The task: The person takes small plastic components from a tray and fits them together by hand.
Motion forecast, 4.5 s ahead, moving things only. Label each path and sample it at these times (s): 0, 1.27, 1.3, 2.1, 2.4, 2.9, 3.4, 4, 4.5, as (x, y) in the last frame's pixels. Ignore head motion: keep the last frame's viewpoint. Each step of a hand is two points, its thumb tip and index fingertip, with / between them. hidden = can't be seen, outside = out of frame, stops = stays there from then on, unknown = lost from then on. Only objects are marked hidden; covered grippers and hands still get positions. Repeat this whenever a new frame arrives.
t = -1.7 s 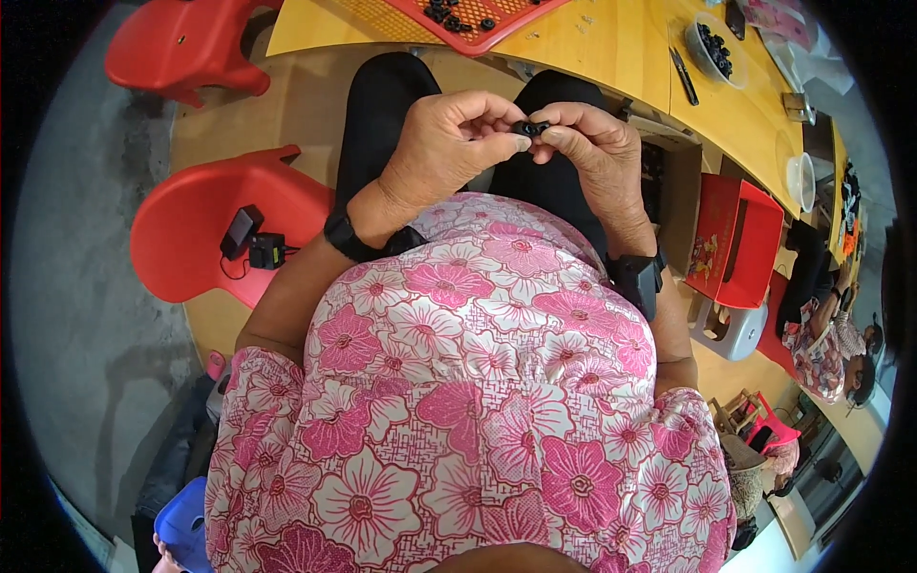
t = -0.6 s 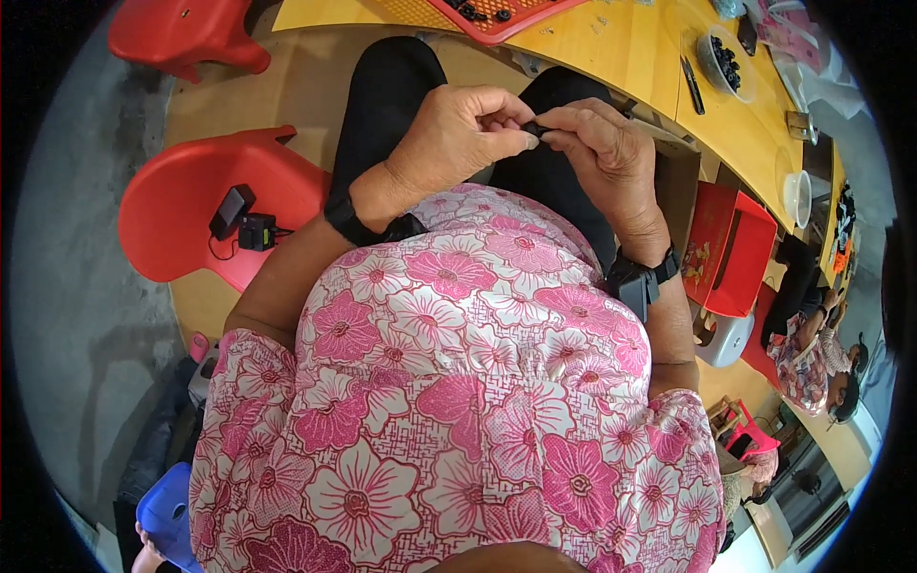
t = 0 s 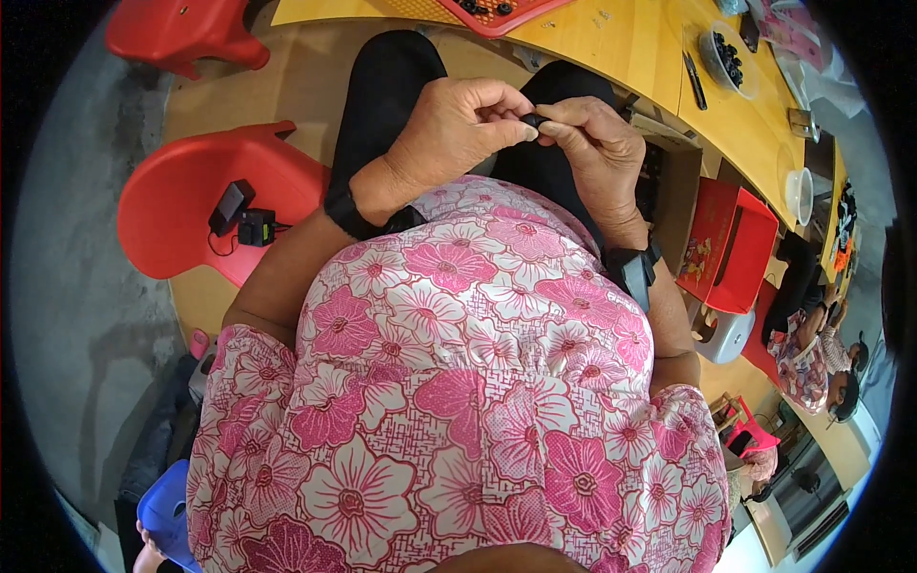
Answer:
right hand: (546, 125)/(543, 114) (537, 130)/(537, 118) (537, 130)/(536, 119) (543, 128)/(522, 132) (533, 129)/(516, 116) (516, 139)/(516, 109) (522, 130)/(520, 108) (536, 122)/(534, 108) (539, 121)/(528, 111)

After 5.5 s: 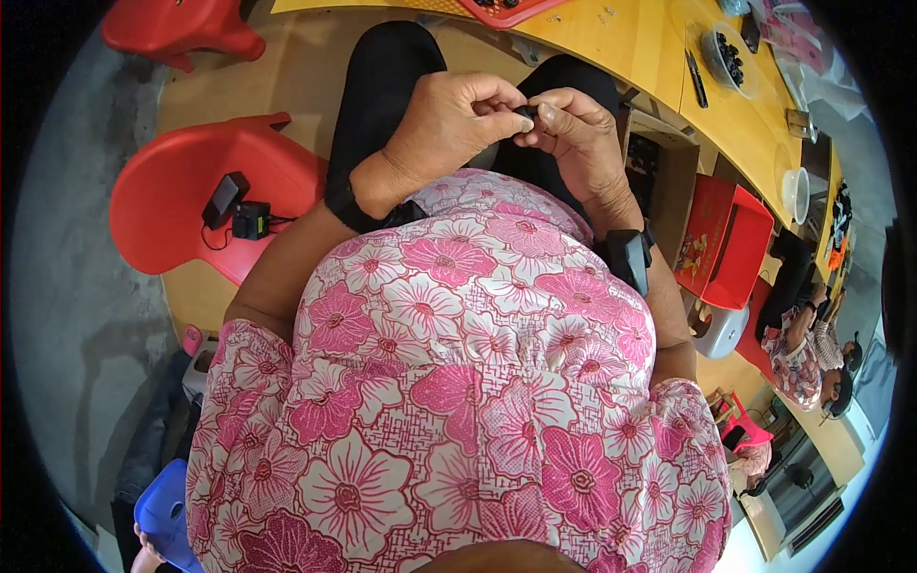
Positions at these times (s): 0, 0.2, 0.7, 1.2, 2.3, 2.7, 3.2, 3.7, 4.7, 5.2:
small black plastic fitting: (526, 112) (524, 112) (522, 111) (524, 114) (527, 105) (526, 103) (524, 95) stops
left hand: (523, 122)/(519, 108) (517, 120)/(517, 105) (512, 119)/(516, 105) (510, 117)/(516, 102) (512, 109)/(517, 93) (516, 113)/(512, 96) (513, 106)/(510, 89) (515, 98)/(514, 84) (516, 102)/(514, 86) (509, 99)/(508, 82)

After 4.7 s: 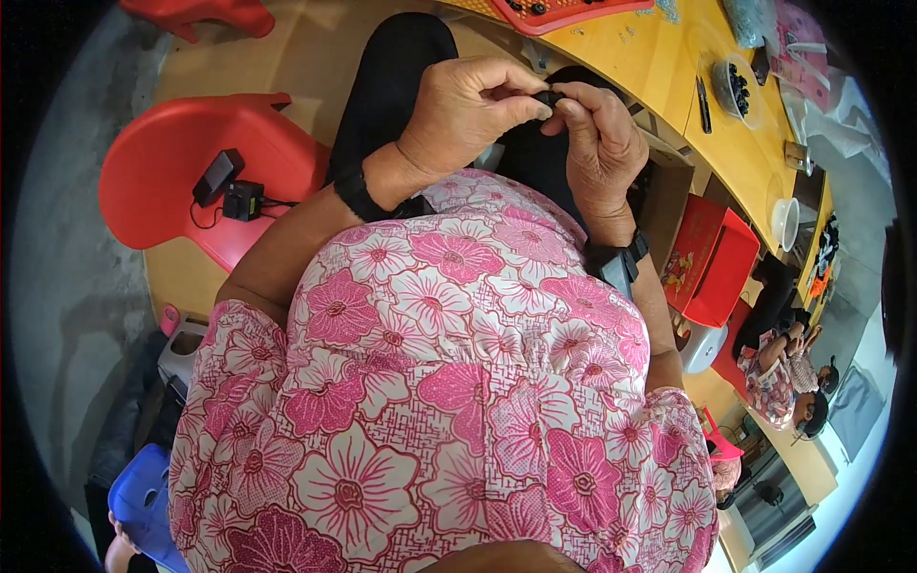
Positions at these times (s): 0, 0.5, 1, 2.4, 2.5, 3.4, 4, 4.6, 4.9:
small black plastic fitting: (547, 97) (541, 98) (542, 104) (527, 107) (527, 107) (536, 113) (537, 113) (535, 106) (534, 104)
left hand: (536, 108)/(535, 92) (529, 104)/(531, 88) (531, 109)/(537, 92) (516, 114)/(522, 99) (519, 113)/(523, 99) (527, 122)/(535, 95) (543, 145)/(552, 91) (544, 127)/(549, 91) (524, 113)/(538, 94)
right hand: (557, 101)/(561, 94) (554, 103)/(554, 96) (563, 102)/(533, 95) (541, 107)/(519, 121) (545, 104)/(519, 118) (541, 124)/(528, 113) (538, 126)/(532, 107) (544, 113)/(526, 108) (557, 101)/(532, 112)

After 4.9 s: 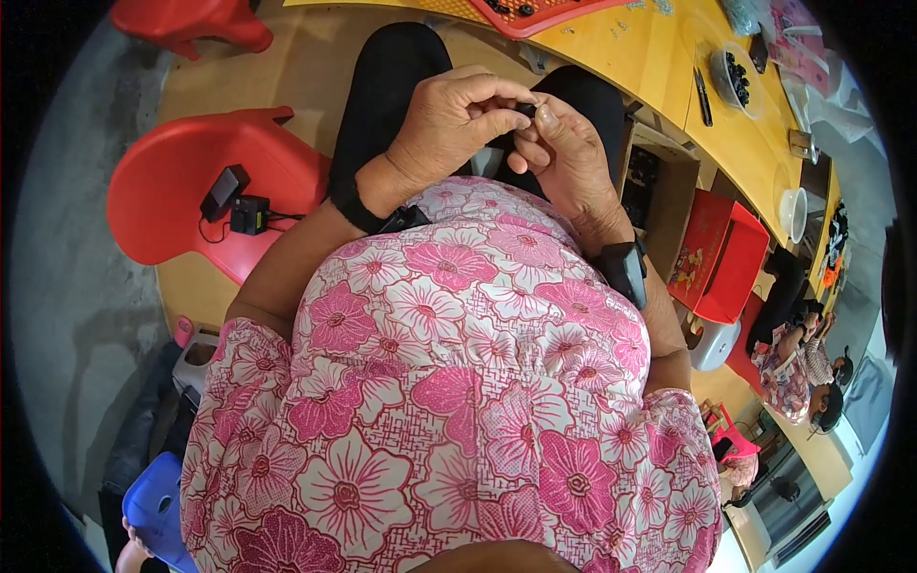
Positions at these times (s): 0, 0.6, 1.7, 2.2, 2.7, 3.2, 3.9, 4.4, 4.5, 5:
small black plastic fitting: (526, 109) (522, 105) (540, 112) (557, 100) hidden hidden hidden hidden hidden hidden
black plastic ring: hidden hidden hidden hidden hidden hidden outside (547, 101) (552, 107) (539, 114)
left hand: (517, 119)/(530, 98) (516, 115)/(523, 99) (537, 117)/(555, 102) (538, 109)/(551, 94) (465, 92)/(480, 82) (471, 97)/(490, 89) (467, 96)/(487, 89) (532, 101)/(540, 111) (535, 103)/(542, 114) (520, 111)/(537, 113)
right hand: (548, 105)/(524, 117) (542, 105)/(515, 125) (550, 113)/(520, 124) (578, 89)/(540, 107) (743, 96)/(754, 104) (555, 0)/outside outside (550, 112)/(554, 87) (550, 118)/(556, 98) (538, 127)/(548, 105)

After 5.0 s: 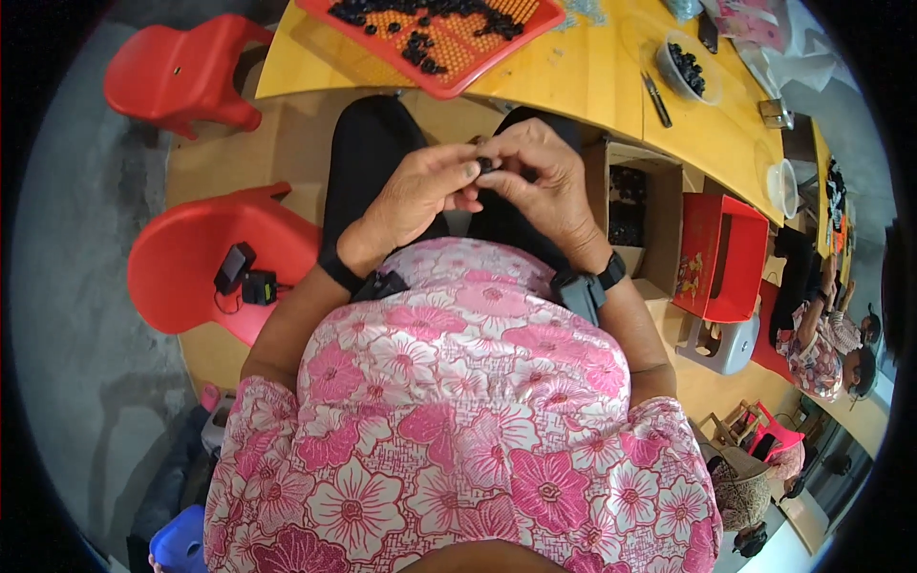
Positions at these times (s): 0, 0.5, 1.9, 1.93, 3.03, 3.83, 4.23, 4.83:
black plastic ring: (486, 165) (472, 167) (479, 160) (479, 160) (467, 171) (458, 165) (456, 163) (439, 154)
tiny silver metal insert: hidden hidden (487, 161) (488, 161) (468, 169) hidden hidden hidden
left hand: (468, 166)/(488, 163) (460, 167)/(474, 166) (472, 170)/(477, 155) (472, 169)/(477, 155) (456, 171)/(470, 170) (450, 170)/(460, 165) (448, 168)/(455, 165) (428, 163)/(439, 149)
right hand: (486, 177)/(489, 154) (518, 92)/(513, 78) (495, 149)/(496, 141) (495, 149)/(495, 142) (468, 179)/(466, 163) (461, 71)/(458, 58) (458, 74)/(458, 62) (502, 105)/(501, 99)

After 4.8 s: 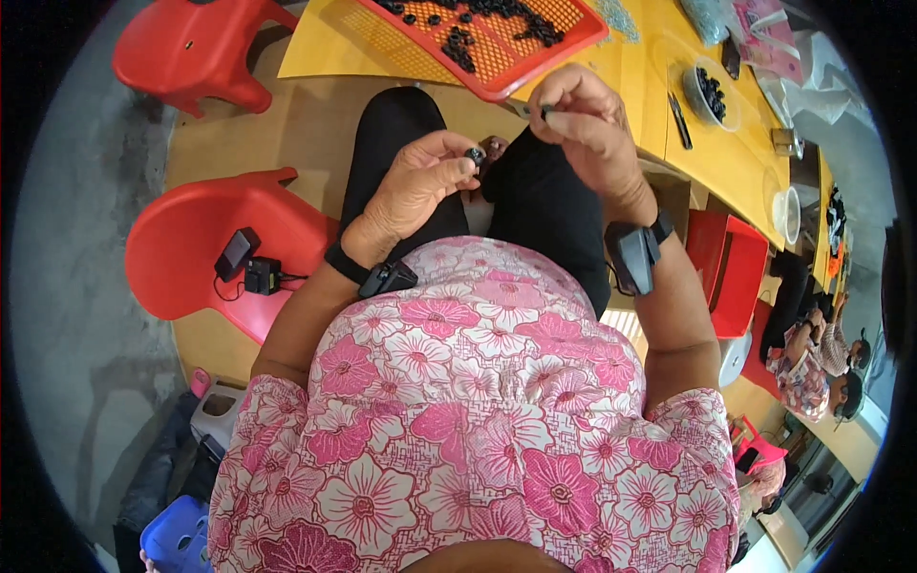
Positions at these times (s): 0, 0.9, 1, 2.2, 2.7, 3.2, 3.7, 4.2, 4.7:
black plastic ring: (474, 156) (515, 179) stops
black plastic plug: (546, 113) (540, 168) (539, 168) (529, 174) (531, 175) (527, 178) stops
left hand: (463, 164)/(473, 151) (511, 190)/(517, 178) (511, 190)/(515, 178) (512, 193)/(514, 178) (517, 193)/(513, 181) (514, 189)/(511, 180) (512, 192)/(510, 184) (513, 189)/(512, 181) (513, 185)/(515, 178)
right hand: (550, 117)/(549, 110) (552, 174)/(539, 153) (550, 173)/(538, 152) (539, 176)/(530, 159) (537, 177)/(529, 162) (533, 179)/(525, 167) stops

